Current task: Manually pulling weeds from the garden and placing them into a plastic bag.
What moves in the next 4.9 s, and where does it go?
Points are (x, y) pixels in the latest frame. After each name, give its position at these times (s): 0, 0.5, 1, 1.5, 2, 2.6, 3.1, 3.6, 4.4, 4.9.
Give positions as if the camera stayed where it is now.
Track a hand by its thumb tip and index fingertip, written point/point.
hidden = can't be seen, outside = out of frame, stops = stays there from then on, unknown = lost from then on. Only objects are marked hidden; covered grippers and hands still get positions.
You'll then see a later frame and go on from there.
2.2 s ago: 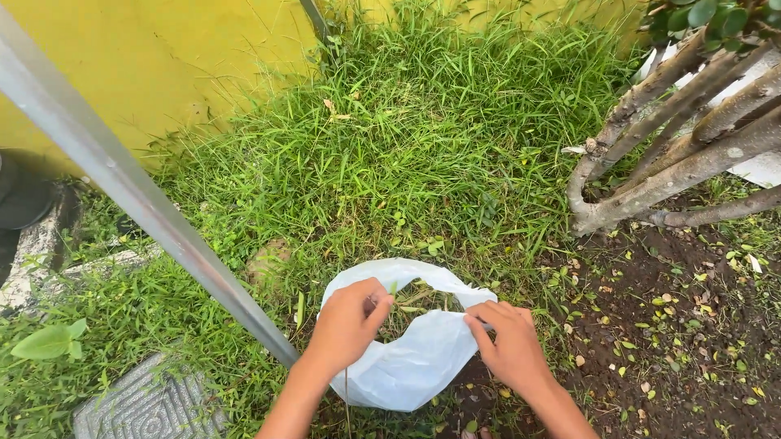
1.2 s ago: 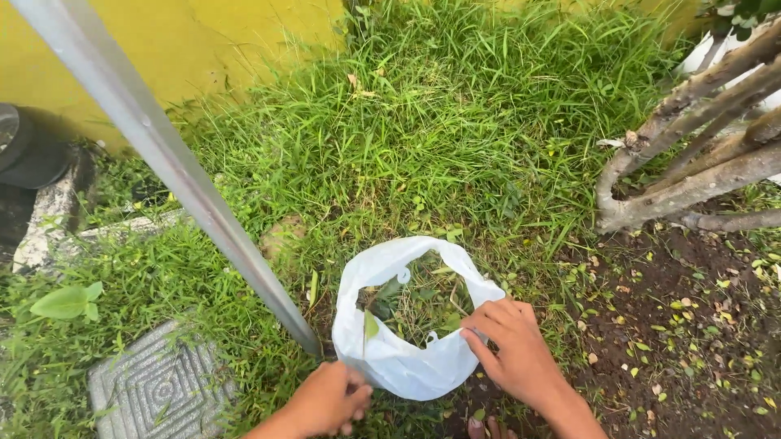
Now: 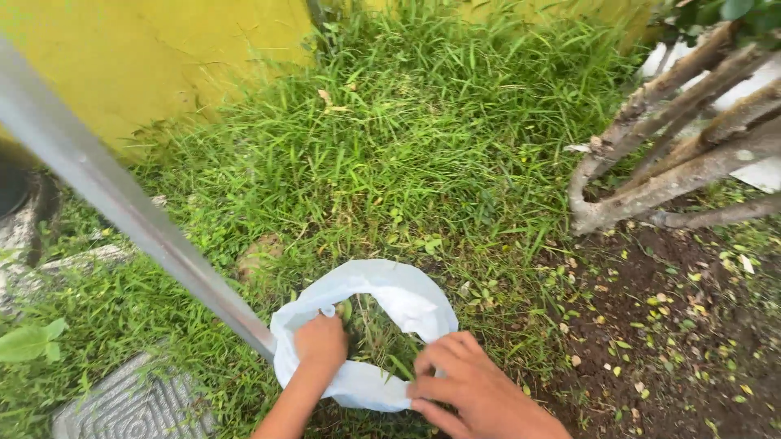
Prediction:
large bunch of grassy weeds: hidden hidden (386, 156) (393, 151) (376, 180) (405, 242) (446, 249) (413, 170) (409, 171) (442, 225)
left hand: (342, 333)/(333, 331) (357, 333)/(343, 338) (374, 350)/(357, 331) (373, 344)/(353, 329) (374, 341)/(357, 327) (370, 334)/(355, 323) (369, 335)/(353, 326) (371, 342)/(349, 323) (373, 344)/(347, 322) (370, 338)/(348, 311)
right hand: (415, 409)/(418, 398) (458, 271)/(452, 261) (380, 214)/(349, 172) (396, 195)/(383, 166) (398, 200)/(384, 189) (438, 281)/(423, 278) (476, 272)/(457, 267) (413, 203)/(409, 161) (431, 201)/(422, 186) (479, 253)/(459, 236)

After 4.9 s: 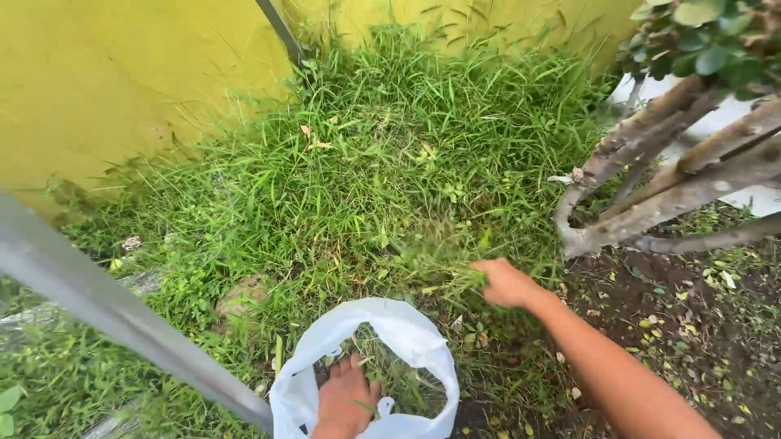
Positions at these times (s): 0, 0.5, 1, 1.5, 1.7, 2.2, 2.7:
white plastic bag: (365, 376) (365, 376) (365, 376) (365, 376) (365, 376) (365, 376) (384, 381)
large bunch of grassy weeds: (449, 262) (518, 281) (402, 400) outside outside (365, 393) (360, 398)
left hand: (377, 385)/(352, 355) (401, 436)/(389, 402) outside/(393, 293) outside/(305, 319) outside/(310, 331) (380, 398)/(360, 372) outside
right hand: (489, 290)/(466, 271) (583, 298)/(535, 260) (439, 413)/(390, 363) outside/(261, 385) (277, 433)/(302, 369) (387, 392)/(376, 358) (363, 358)/(352, 338)

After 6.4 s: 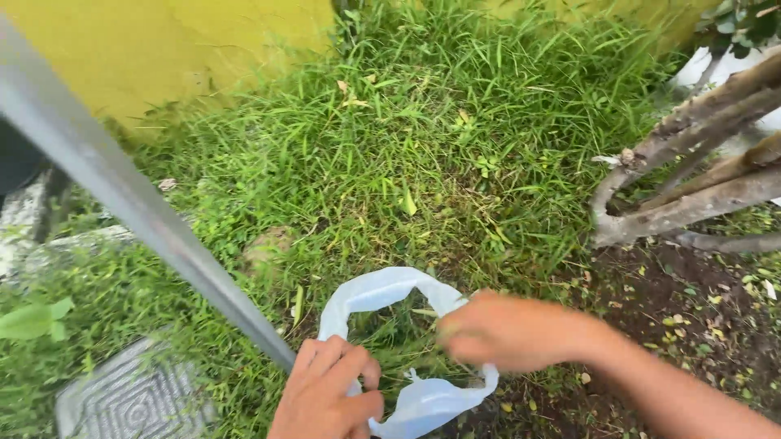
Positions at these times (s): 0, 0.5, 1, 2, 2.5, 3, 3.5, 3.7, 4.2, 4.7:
white plastic bag: (406, 354) (407, 368) (386, 384) (560, 326) (513, 326) (506, 348) (471, 354) (456, 352) (455, 350) (440, 358)
small handful of leafy weeds: hidden hidden hidden hidden (349, 388) (345, 387) (322, 413) outside (349, 433) (429, 356)
left hand: (368, 428)/(369, 412) outside outside outside (388, 406)/(349, 393) (337, 387)/(337, 412) (361, 429)/(340, 429) outside (358, 429)/outside (435, 367)/(441, 369)
right hand: (454, 347)/(473, 354) (378, 427)/(367, 415) (411, 360)/(388, 343) (595, 272)/(590, 284) (547, 243)/(563, 273) (570, 232)/(567, 255) (546, 231)/(542, 256) (522, 237)/(522, 263) (517, 246)/(517, 273) (476, 253)/(480, 284)

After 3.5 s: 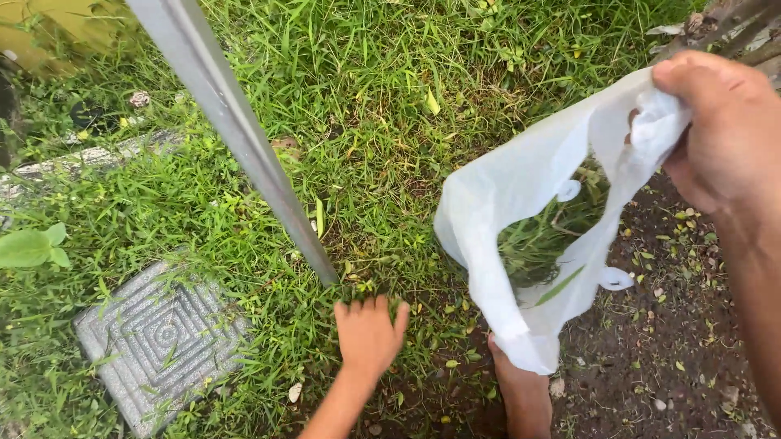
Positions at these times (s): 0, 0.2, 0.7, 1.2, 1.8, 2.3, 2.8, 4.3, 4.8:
white plastic bag: (547, 219) (533, 218) (530, 216) (525, 220) (518, 208) (529, 192) (564, 160) (571, 160) (558, 173)
small handful of leafy weeds: (366, 296) (380, 322) (395, 311) (528, 211) (528, 190) hidden hidden hidden hidden
small tuft of grass: hidden hidden hidden hidden hidden hidden (385, 238) (354, 255) (377, 247)
left hand: (406, 307)/(383, 310) (425, 338)/(384, 332) (403, 307)/(395, 333) (539, 219)/(534, 226) (529, 172)/(507, 149) (442, 180)/(447, 178) (439, 242)/(409, 194) (354, 246)/(364, 261) (370, 240)/(382, 249)
right hand: (663, 70)/(657, 98) (634, 78)/(632, 108) (622, 93)/(620, 123) (580, 98)/(583, 135) (572, 112)/(574, 151) (595, 63)/(590, 93) (747, 16)/(734, 35) (726, 24)/(718, 40) (698, 40)/(683, 57)

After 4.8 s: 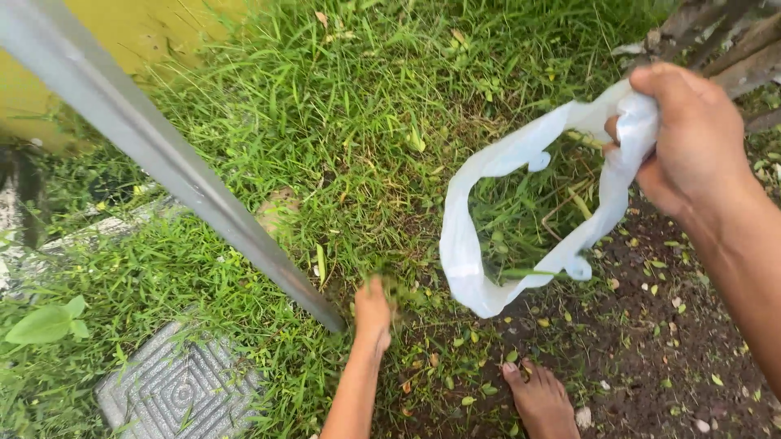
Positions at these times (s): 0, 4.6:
white plastic bag: (537, 205) outside
left hand: (376, 280)/(390, 289) outside
right hand: (640, 74)/(630, 90) outside

